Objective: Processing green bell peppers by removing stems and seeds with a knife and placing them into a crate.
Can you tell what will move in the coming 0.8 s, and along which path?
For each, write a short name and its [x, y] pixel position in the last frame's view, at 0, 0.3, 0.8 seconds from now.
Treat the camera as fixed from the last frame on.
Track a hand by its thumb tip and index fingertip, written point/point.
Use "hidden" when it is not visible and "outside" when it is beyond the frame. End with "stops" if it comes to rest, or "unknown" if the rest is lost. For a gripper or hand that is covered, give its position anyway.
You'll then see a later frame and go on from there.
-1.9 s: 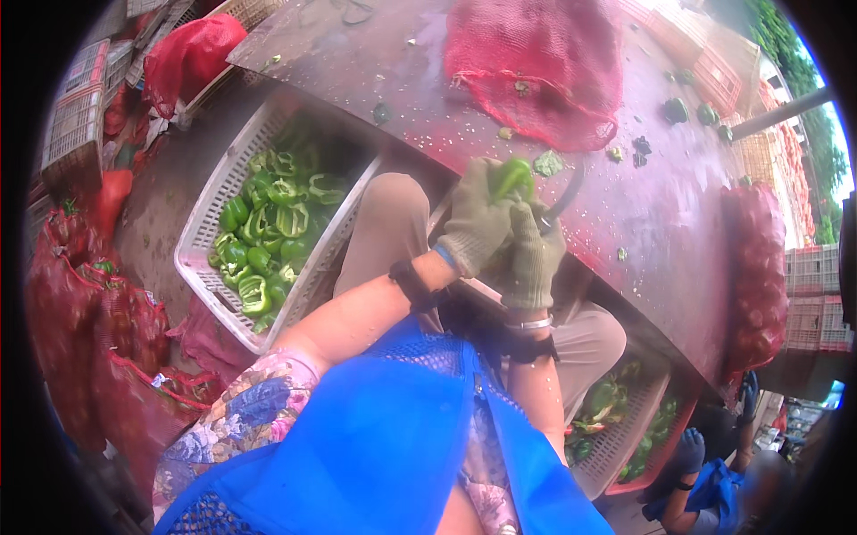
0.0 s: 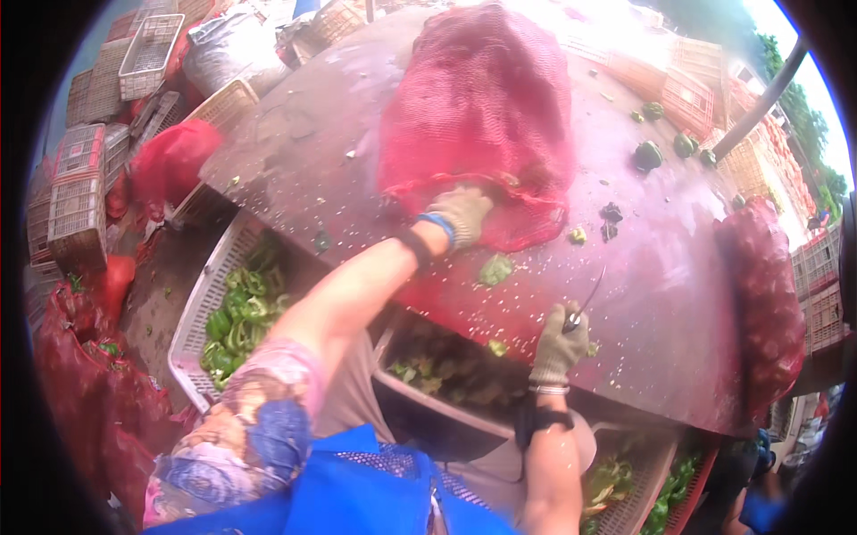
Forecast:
curved-blade knife: [584, 305] [591, 318] [524, 292]
left hand: [472, 223]/[482, 213] [507, 197]/[514, 178] [493, 325]/[498, 290]
right hand: [568, 311]/[573, 313] [564, 318]/[563, 321] [496, 324]/[504, 297]

